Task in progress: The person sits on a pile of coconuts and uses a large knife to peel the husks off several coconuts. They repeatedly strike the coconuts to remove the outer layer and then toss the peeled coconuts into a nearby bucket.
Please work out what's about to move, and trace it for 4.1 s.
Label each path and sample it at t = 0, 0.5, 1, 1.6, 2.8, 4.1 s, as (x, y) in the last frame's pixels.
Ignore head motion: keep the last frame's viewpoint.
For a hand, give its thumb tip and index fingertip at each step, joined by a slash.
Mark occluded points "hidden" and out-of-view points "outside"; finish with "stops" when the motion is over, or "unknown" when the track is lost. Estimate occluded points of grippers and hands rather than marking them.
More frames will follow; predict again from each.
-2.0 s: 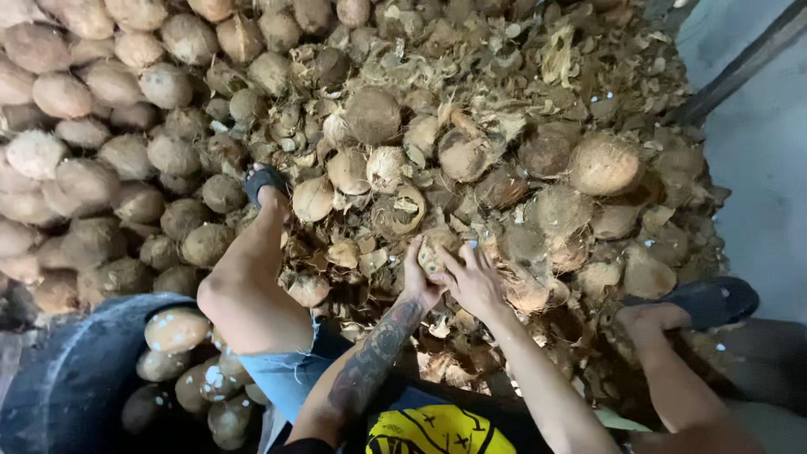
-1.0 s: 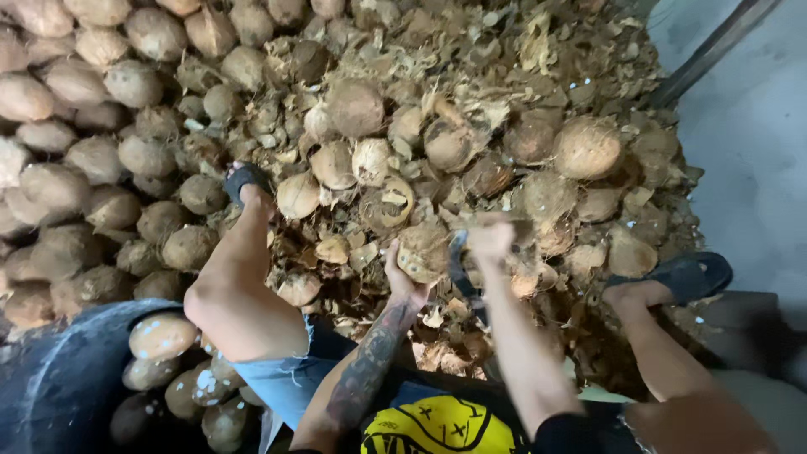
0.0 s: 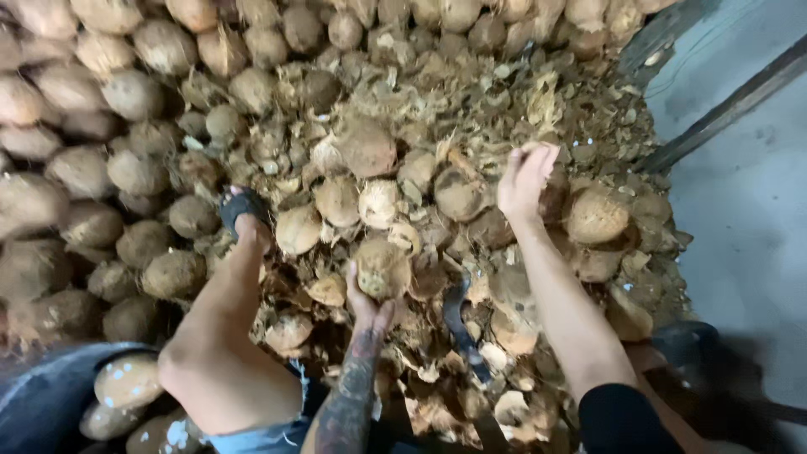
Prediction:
brown coconut: (381, 269) (400, 280) (397, 314) (398, 303) (406, 316) (408, 319)
large curved knife: (459, 328) (459, 328) (455, 319) (513, 352) outside (463, 405)
strip of coconut husk: (545, 161) (524, 187) stops
left hand: (353, 262)/(376, 259) (371, 273)/(397, 271) (370, 289)/(399, 289) (375, 286)/(404, 284) (393, 297)/(412, 296) (396, 290)/(415, 297)
right hand: (518, 148)/(523, 152) (489, 225)/(489, 226) (453, 366)/(468, 351) (483, 404)/(487, 411) outside (449, 431)/(456, 434)

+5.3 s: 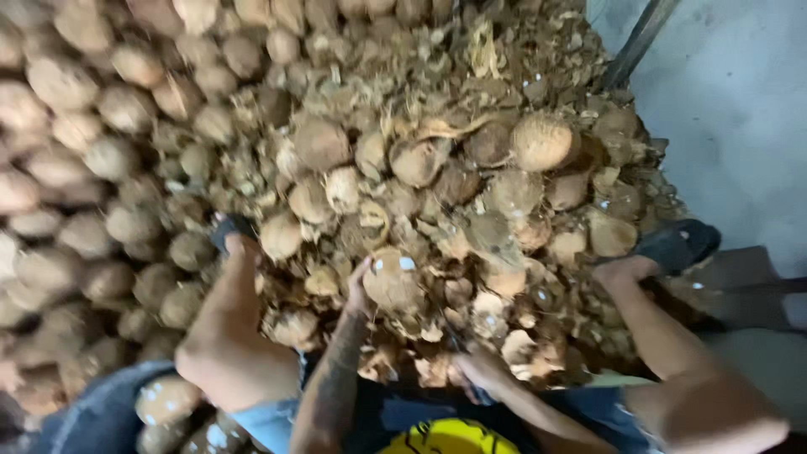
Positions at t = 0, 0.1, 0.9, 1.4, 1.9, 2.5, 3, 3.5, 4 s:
large curved knife: (456, 347) (450, 313) (563, 368) (436, 320) (454, 340) (454, 337) (452, 340) (436, 322) (421, 329)
right hand: (445, 362)/(455, 374) (448, 342)/(464, 373) (490, 348)/(491, 350) (433, 359)/(443, 364) (445, 357)/(441, 352) (444, 355)/(456, 366) (449, 354)/(447, 332) (443, 356)/(443, 346) (412, 372)/(419, 371)

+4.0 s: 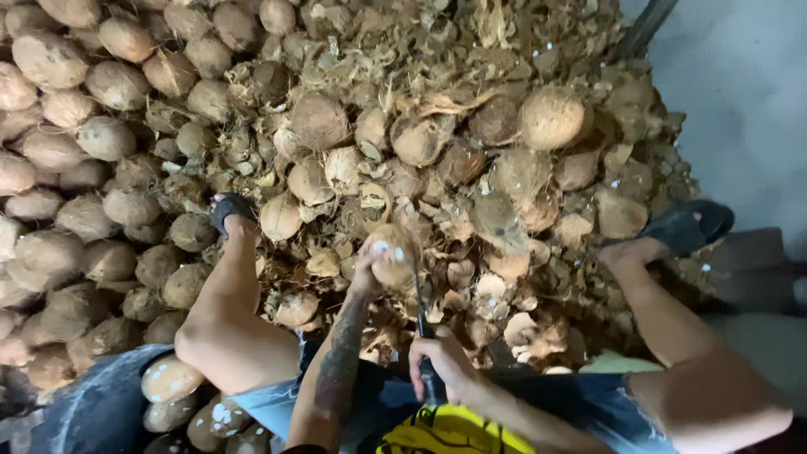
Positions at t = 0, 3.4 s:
large curved knife: (422, 318) (518, 387)
left hand: (383, 249)/(393, 234) (366, 246)/(386, 239)
right hand: (413, 360)/(420, 359) (448, 334)/(465, 340)

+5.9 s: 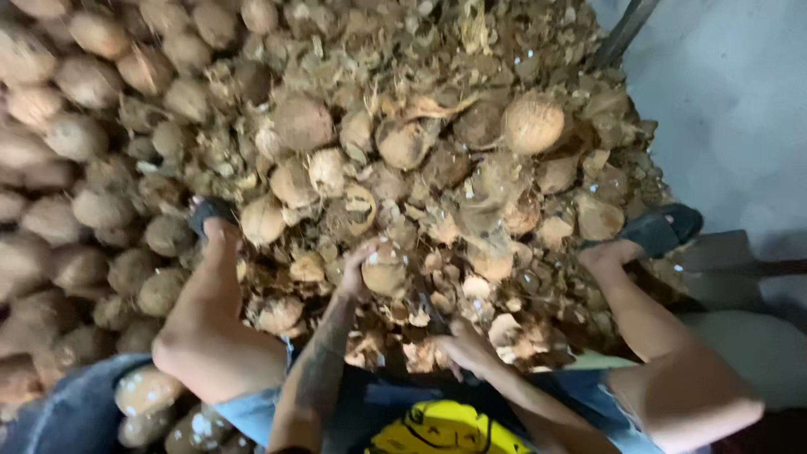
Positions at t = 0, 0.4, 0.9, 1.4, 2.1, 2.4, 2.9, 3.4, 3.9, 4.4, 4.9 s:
brown coconut: (385, 269) (381, 258) (375, 260) (377, 249) (377, 254) (370, 255) (379, 275) (371, 253) (379, 254) (374, 257) (374, 268)
large curved knife: (432, 313) (510, 372) (549, 378) (430, 279) (416, 302) (562, 321) (451, 299) (437, 341) (416, 283) (448, 316) (518, 390)
left hand: (369, 248)/(384, 241) (366, 241)/(382, 243) (362, 240)/(374, 243) (352, 240)/(376, 236) (354, 241)/(377, 234) (353, 243)/(371, 246) (369, 256)/(387, 251) (350, 242)/(374, 234) (363, 234)/(374, 238) (358, 239)/(379, 241) (357, 244)/(374, 250)
right hand: (436, 343)/(437, 345) (450, 367)/(477, 339) (446, 334)/(450, 341) (420, 340)/(425, 345) (418, 349)/(419, 345) (458, 342)/(490, 342) (439, 339)/(444, 339) (427, 337)/(434, 347) (446, 318)/(450, 332) (466, 355)/(475, 328) (442, 340)/(443, 341)

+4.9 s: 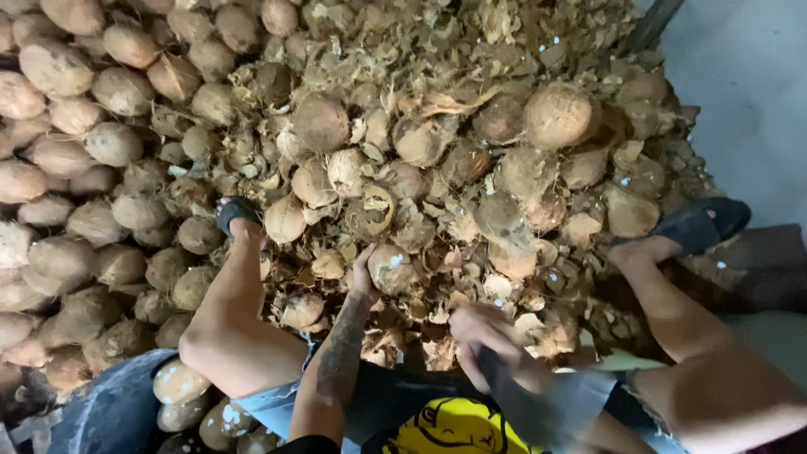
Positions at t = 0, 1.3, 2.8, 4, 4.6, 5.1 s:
large curved knife: (536, 401) (465, 316) (527, 380) (450, 307) (570, 386) (466, 340)
right hand: (458, 346)/(458, 347) (465, 347)/(467, 339) (460, 345)/(466, 346) (457, 342)/(451, 329) (455, 363)/(452, 373) (448, 349)/(455, 351)

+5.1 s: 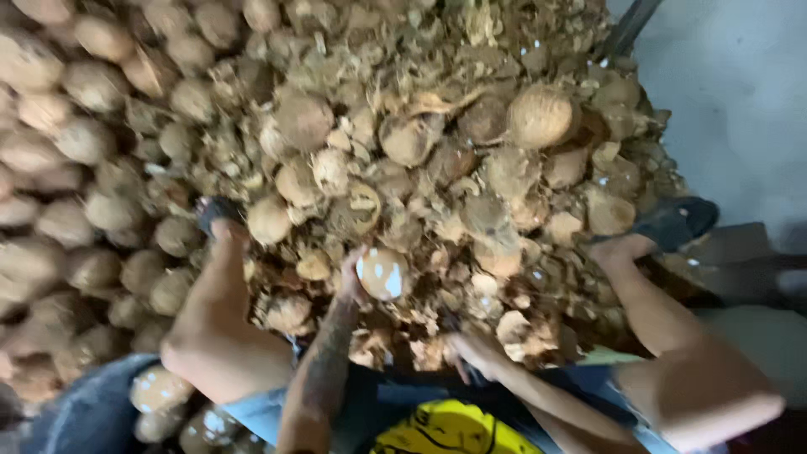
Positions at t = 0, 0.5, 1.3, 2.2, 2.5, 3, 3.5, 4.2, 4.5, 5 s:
brown coconut: (382, 272) (380, 263) (377, 258) (374, 261) (384, 267) (387, 262) (388, 274) (377, 272) (355, 254) outside
large curved knife: (454, 334) (419, 297) (466, 288) (421, 299) (455, 279) (423, 278) (400, 322) (436, 239) (429, 246) hidden
left hand: (366, 250)/(381, 254) (363, 245)/(390, 251) (358, 235)/(381, 235) (356, 244)/(377, 242) (360, 236)/(386, 238) (378, 238)/(395, 246) (383, 244)/(392, 249) (361, 250)/(378, 254) (326, 237)/(349, 237) outside
right hand: (437, 343)/(443, 345) (438, 343)/(440, 343) (451, 332)/(458, 354) (432, 342)/(443, 350) (442, 326)/(456, 327) (441, 329)/(450, 325) (443, 352)/(447, 338) (442, 282)/(457, 265) (430, 285)/(452, 260) (28, 298)/outside

